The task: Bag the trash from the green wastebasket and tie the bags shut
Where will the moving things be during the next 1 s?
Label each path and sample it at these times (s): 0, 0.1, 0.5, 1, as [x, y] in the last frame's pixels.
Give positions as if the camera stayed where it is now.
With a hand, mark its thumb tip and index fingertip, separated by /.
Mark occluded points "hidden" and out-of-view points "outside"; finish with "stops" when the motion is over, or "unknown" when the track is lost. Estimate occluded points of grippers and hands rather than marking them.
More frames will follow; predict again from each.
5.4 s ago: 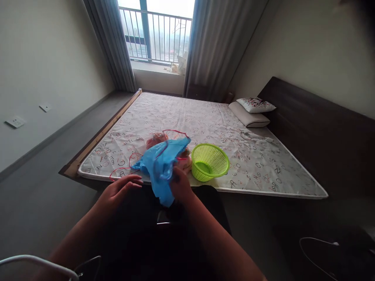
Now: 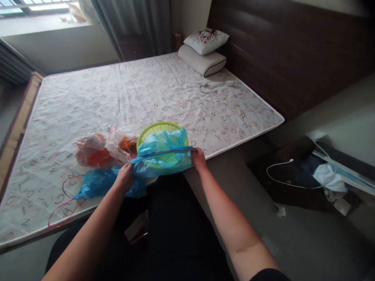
blue drawstring trash bag: [164, 152] [163, 150] [160, 146] [155, 154]
green plastic wastebasket: [161, 144] [161, 144] [161, 144] [154, 156]
left hand: [136, 161]/[136, 162] [133, 155]/[131, 156] [137, 139]/[137, 135] [138, 136]/[137, 134]
right hand: [190, 148]/[188, 149] [193, 142]/[192, 141] [184, 127]/[182, 126] [170, 132]/[169, 133]

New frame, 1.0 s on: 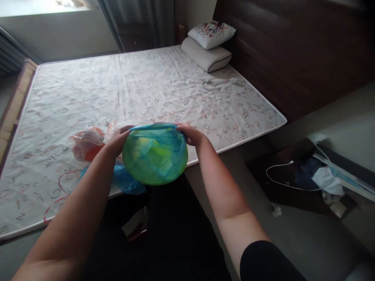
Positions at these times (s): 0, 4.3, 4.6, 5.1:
blue drawstring trash bag: [155, 151] [166, 145] [168, 144] [159, 172]
green plastic wastebasket: [155, 155] [166, 147] [166, 146] [156, 174]
clear wrapper with brown scraps: [113, 133] [113, 133] [113, 133] [129, 193]
left hand: [138, 133]/[137, 131] [127, 199]/[127, 197] [128, 196]/[128, 192] [114, 191]/[122, 186]
right hand: [172, 130]/[171, 131] [183, 156]/[183, 155] [187, 148]/[188, 149] [181, 168]/[180, 157]

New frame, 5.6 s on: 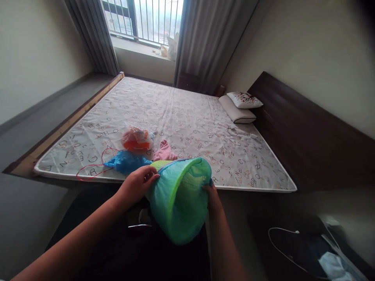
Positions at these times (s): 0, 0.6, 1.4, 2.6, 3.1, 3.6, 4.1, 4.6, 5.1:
blue drawstring trash bag: [179, 198] [178, 188] [176, 191] [180, 179] [175, 173] [183, 164] [181, 165] [177, 168] [178, 165]
green plastic wastebasket: [178, 195] [177, 180] [174, 180] [190, 165] stops
left hand: [159, 176]/[156, 174] [156, 179]/[156, 175] [155, 185]/[159, 184] [143, 187]/[151, 182] [142, 165]/[143, 157] [182, 190]/[181, 186] [176, 185]/[176, 186] [152, 176]/[152, 177] [147, 174]/[145, 173]

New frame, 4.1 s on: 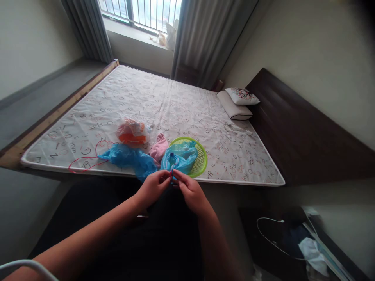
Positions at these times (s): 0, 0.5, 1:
left hand: [173, 178]/[173, 179] [149, 168]/[149, 169] [145, 165]/[143, 165]
right hand: [177, 181]/[172, 169] [192, 169]/[187, 166] [162, 173]/[162, 157]

